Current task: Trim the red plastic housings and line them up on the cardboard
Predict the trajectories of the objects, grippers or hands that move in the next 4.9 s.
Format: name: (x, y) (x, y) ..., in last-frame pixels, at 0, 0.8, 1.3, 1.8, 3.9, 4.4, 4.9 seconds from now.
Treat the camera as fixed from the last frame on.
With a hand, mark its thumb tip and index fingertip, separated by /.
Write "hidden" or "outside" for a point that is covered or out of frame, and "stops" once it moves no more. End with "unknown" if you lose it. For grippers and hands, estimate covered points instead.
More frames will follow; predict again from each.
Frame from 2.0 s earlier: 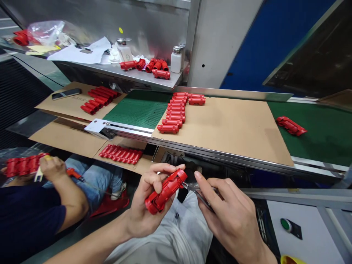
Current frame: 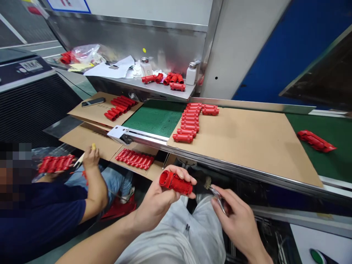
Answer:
red plastic housing: (175, 183) (186, 197) (186, 199) (182, 189) (210, 115) (207, 115) (207, 115)
red plastic housing: (316, 142) (316, 142) (316, 142) (316, 142) (316, 142) (316, 142) (320, 152)
small metal cutters: (219, 199) (216, 194) (203, 190) (213, 192) hidden hidden (253, 233)
left hand: (184, 194)/(183, 180) (191, 199)/(194, 187) (189, 200)/(194, 173) (182, 189)/(188, 163) (212, 119)/(211, 113) (268, 125)/(274, 116) (310, 157)/(330, 158)
right hand: (219, 207)/(214, 193) (202, 197)/(200, 193) (191, 195)/(188, 196) (196, 192)/(194, 195) unknown

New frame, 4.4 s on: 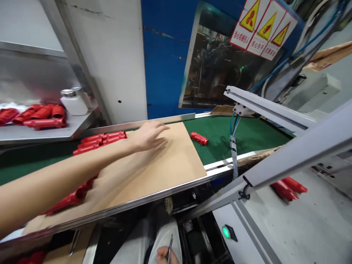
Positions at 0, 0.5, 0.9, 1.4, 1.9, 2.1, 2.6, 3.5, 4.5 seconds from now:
red plastic housing: (199, 139) (191, 154) (133, 249) outside (107, 263) outside outside outside outside
small metal cutters: hidden (182, 262) outside outside outside outside outside outside outside
left hand: (167, 139)/(170, 129) (185, 161)/(194, 157) outside/(149, 236) outside/(133, 245) outside/(121, 234) (111, 260)/(123, 231) (111, 252)/(124, 226) outside outside

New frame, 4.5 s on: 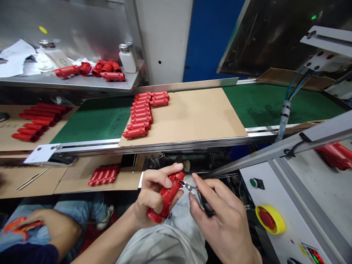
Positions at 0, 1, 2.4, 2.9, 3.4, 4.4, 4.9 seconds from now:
red plastic housing: (166, 197) (167, 200) (172, 209) (170, 205) (171, 212) (172, 213) (171, 210)
small metal cutters: (195, 193) (193, 194) (200, 197) (223, 179) (203, 200) (200, 199) (201, 192)
left hand: (175, 191)/(157, 210) (179, 196)/(156, 213) (180, 200)/(166, 222) (182, 197)/(162, 217) (182, 204)/(164, 226) (179, 205)/(163, 229) (181, 201)/(163, 224)
right hand: (197, 196)/(193, 176) (196, 195)/(193, 181) (206, 202)/(199, 182) (214, 188)/(208, 173) (205, 206)/(201, 182) (204, 208)/(197, 186) (204, 202)/(196, 184)

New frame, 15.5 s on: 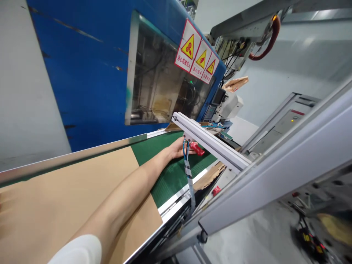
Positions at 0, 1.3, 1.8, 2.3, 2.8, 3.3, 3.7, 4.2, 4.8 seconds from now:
red plastic housing: (196, 148) (76, 227) hidden hidden hidden hidden hidden hidden hidden
left hand: (195, 137)/(198, 142) (107, 228)/(99, 219) unknown

